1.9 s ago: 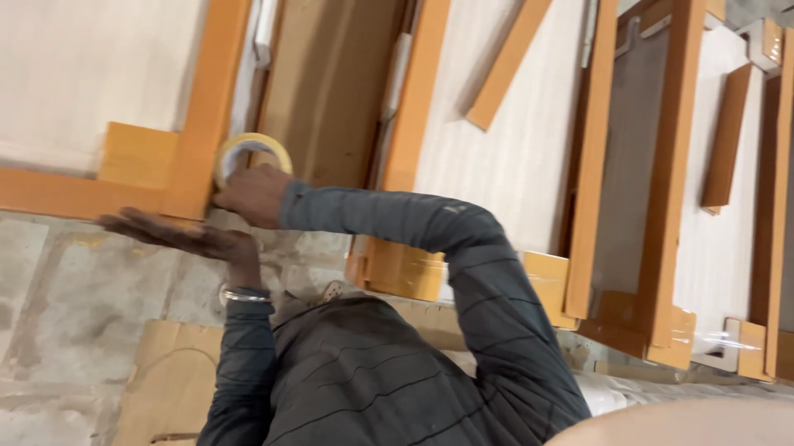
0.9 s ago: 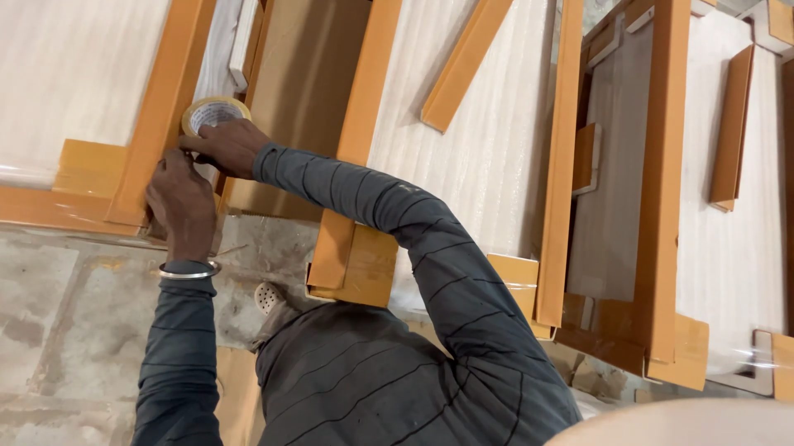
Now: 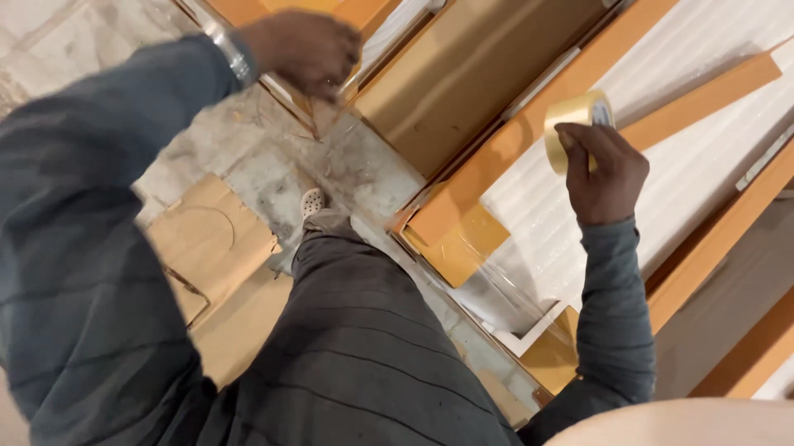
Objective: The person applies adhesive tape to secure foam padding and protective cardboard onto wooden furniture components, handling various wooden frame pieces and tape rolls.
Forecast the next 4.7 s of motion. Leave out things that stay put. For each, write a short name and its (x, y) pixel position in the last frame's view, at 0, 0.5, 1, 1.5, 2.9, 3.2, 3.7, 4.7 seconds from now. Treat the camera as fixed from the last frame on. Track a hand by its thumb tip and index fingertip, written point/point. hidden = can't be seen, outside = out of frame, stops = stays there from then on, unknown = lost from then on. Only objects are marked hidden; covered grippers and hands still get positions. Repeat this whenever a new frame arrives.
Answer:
roll of clear packing tape: (579, 129) (654, 225) (655, 207) (573, 142) stops
short orange cardboard edge protector: (695, 103) (695, 103) (695, 103) hidden (462, 284) (442, 239) (433, 212) (412, 218)
left hand: (343, 105)/(324, 78) (400, 47)/(393, 41) (414, 195)/(424, 168) (448, 229)/(467, 190) (443, 131)/(443, 89) (445, 106)/(434, 93) (459, 206)/(476, 172) (265, 171)/(220, 84)
right hand: (566, 138)/(563, 135) (576, 233)/(595, 210) (586, 195)/(662, 184) unknown

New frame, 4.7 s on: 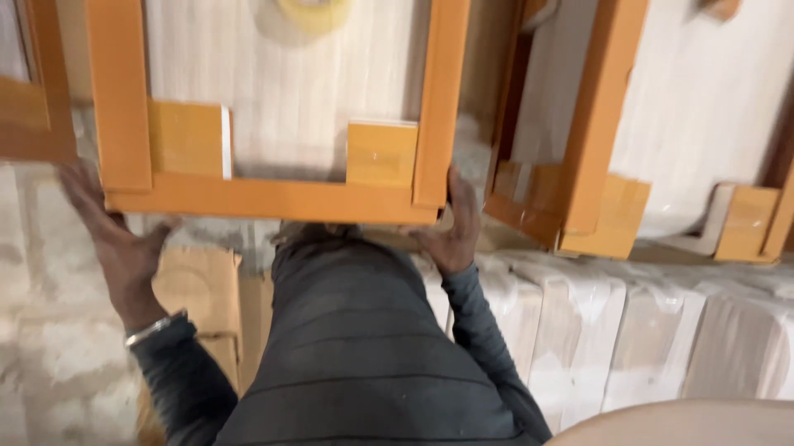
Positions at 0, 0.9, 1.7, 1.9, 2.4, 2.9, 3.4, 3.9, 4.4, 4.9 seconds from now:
roll of clear packing tape: (313, 10) (313, 10) (313, 10) (313, 10) (313, 10) (313, 10) (217, 20) outside (118, 60) outside
short orange cardboard edge protector: (273, 201) (266, 194) (255, 195) (254, 192) (267, 193) (303, 189) (300, 155) stops
left hand: (178, 224)/(62, 179) (183, 211)/(140, 186) (170, 223)/(106, 203) (164, 217)/(100, 187) (156, 224)/(112, 215) (206, 197)/(171, 181) (204, 166)/(164, 139) (269, 138)/(254, 109) (266, 136)/(255, 109) (290, 113)/(286, 94)
right hand: (396, 227)/(459, 167) (395, 217)/(445, 173) (385, 230)/(406, 179) (382, 230)/(404, 183) (404, 221)/(431, 172) (403, 100)/(405, 51) (379, 62)/(378, 23) (374, 122)/(361, 96) (427, 16)/(338, 29) outside/(308, 25)

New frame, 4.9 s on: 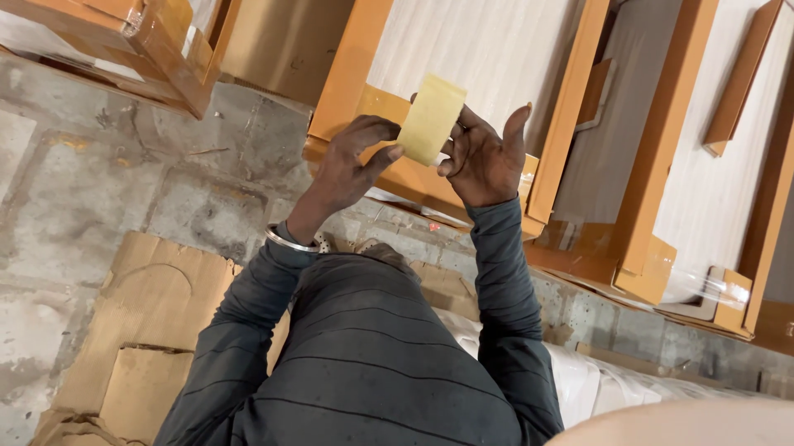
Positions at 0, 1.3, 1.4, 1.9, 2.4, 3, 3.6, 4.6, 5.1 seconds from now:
roll of clear packing tape: (432, 120) (425, 143) (424, 140) (405, 142) (391, 165) (359, 134) (415, 124) (590, 226) (564, 240)
left hand: (402, 152)/(398, 136) (402, 134)/(399, 104) (415, 152)/(411, 105) (400, 131)/(390, 127) (245, 93)/(250, 106) (278, 139)/(278, 120) (313, 147)/(322, 100) (256, 140)/(280, 115) (233, 150)/(261, 122)
right hand: (538, 109)/(436, 93) (415, 178)/(430, 131) (414, 179)/(429, 130) (403, 178)/(416, 130) (423, 164)/(422, 125) (346, 133)/(343, 113) (375, 125)/(376, 126) (516, 222)/(530, 218) (525, 228)/(516, 231)

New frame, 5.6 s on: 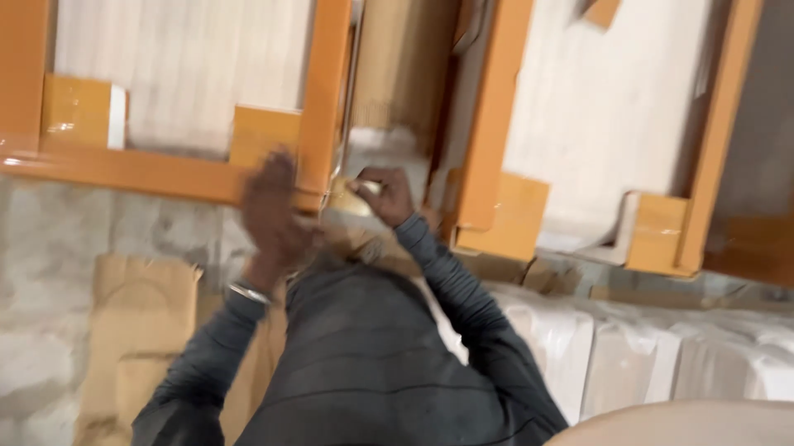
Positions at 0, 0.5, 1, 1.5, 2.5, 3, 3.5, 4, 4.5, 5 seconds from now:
roll of clear packing tape: (354, 196) (352, 207) (349, 201) (348, 209) (347, 228) (229, 350) (227, 290) (222, 293) (209, 286) (407, 253)
left hand: (330, 220)/(288, 161) (332, 220)/(332, 174) (330, 208)/(332, 181) (368, 166)/(363, 165) (326, 215)/(337, 201) (97, 290)/(112, 285) (65, 221)/(58, 205) (127, 172)/(105, 144) (139, 218)/(133, 194) (11, 303)/(59, 232)
right hand: (349, 184)/(358, 186) (348, 201)/(343, 182) (339, 202)/(343, 181) (367, 172)/(366, 165) (344, 232)/(342, 219) (246, 393)/(211, 377) (246, 325)/(223, 327) (231, 330)/(217, 329) (221, 327)/(200, 327) (388, 297)/(383, 276)

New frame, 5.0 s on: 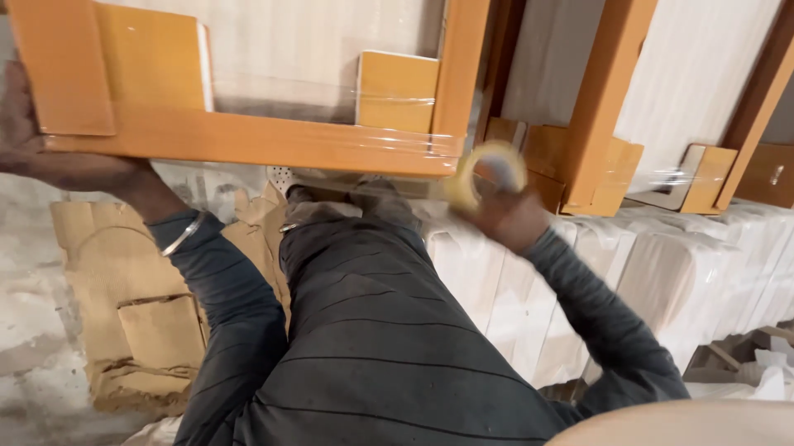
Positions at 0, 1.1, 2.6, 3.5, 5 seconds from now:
roll of clear packing tape: (489, 177) (450, 106) outside (268, 5) (497, 106)
short orange cardboard edge protector: (701, 30) (701, 30) (701, 30) (701, 30) outside
left hand: (11, 147)/(85, 55) outside (198, 20)/outside outside (267, 189)/(289, 152)
right hand: (457, 221)/(455, 198) (425, 155)/(421, 148) (229, 4)/outside (254, 38)/(243, 36) (463, 5)/outside

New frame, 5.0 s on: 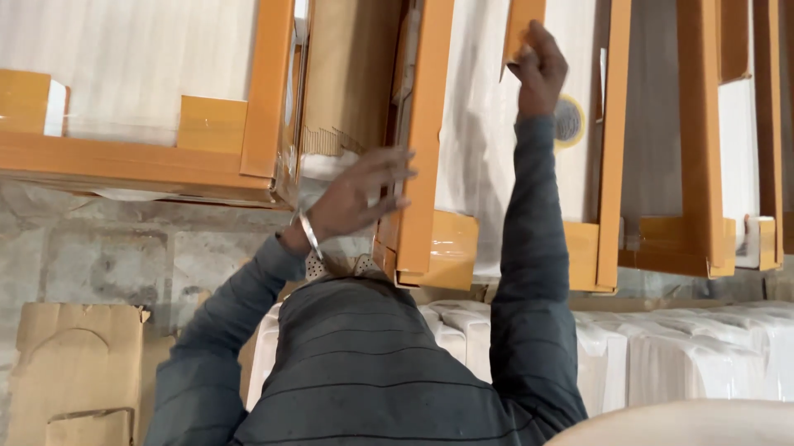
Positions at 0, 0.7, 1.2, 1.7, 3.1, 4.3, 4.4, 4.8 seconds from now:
short orange cardboard edge protector: (522, 31) (524, 187) (463, 203) (436, 222) (464, 254) (484, 268) (474, 273) (420, 273)
left hand: (405, 205)/(414, 175) (504, 235)/(512, 184) (472, 255)/(508, 236) (472, 278)/(474, 253) (401, 224)/(371, 200) (443, 209)/(457, 164) (376, 188)/(372, 147) (282, 323)/(269, 270)
right hand: (525, 48)/(534, 23) (477, 237)/(535, 185) (468, 286)/(498, 187) (450, 237)/(473, 212) (427, 282)/(452, 259) (545, 279)/(550, 256) (546, 278)/(541, 254) (534, 273)/(519, 261)

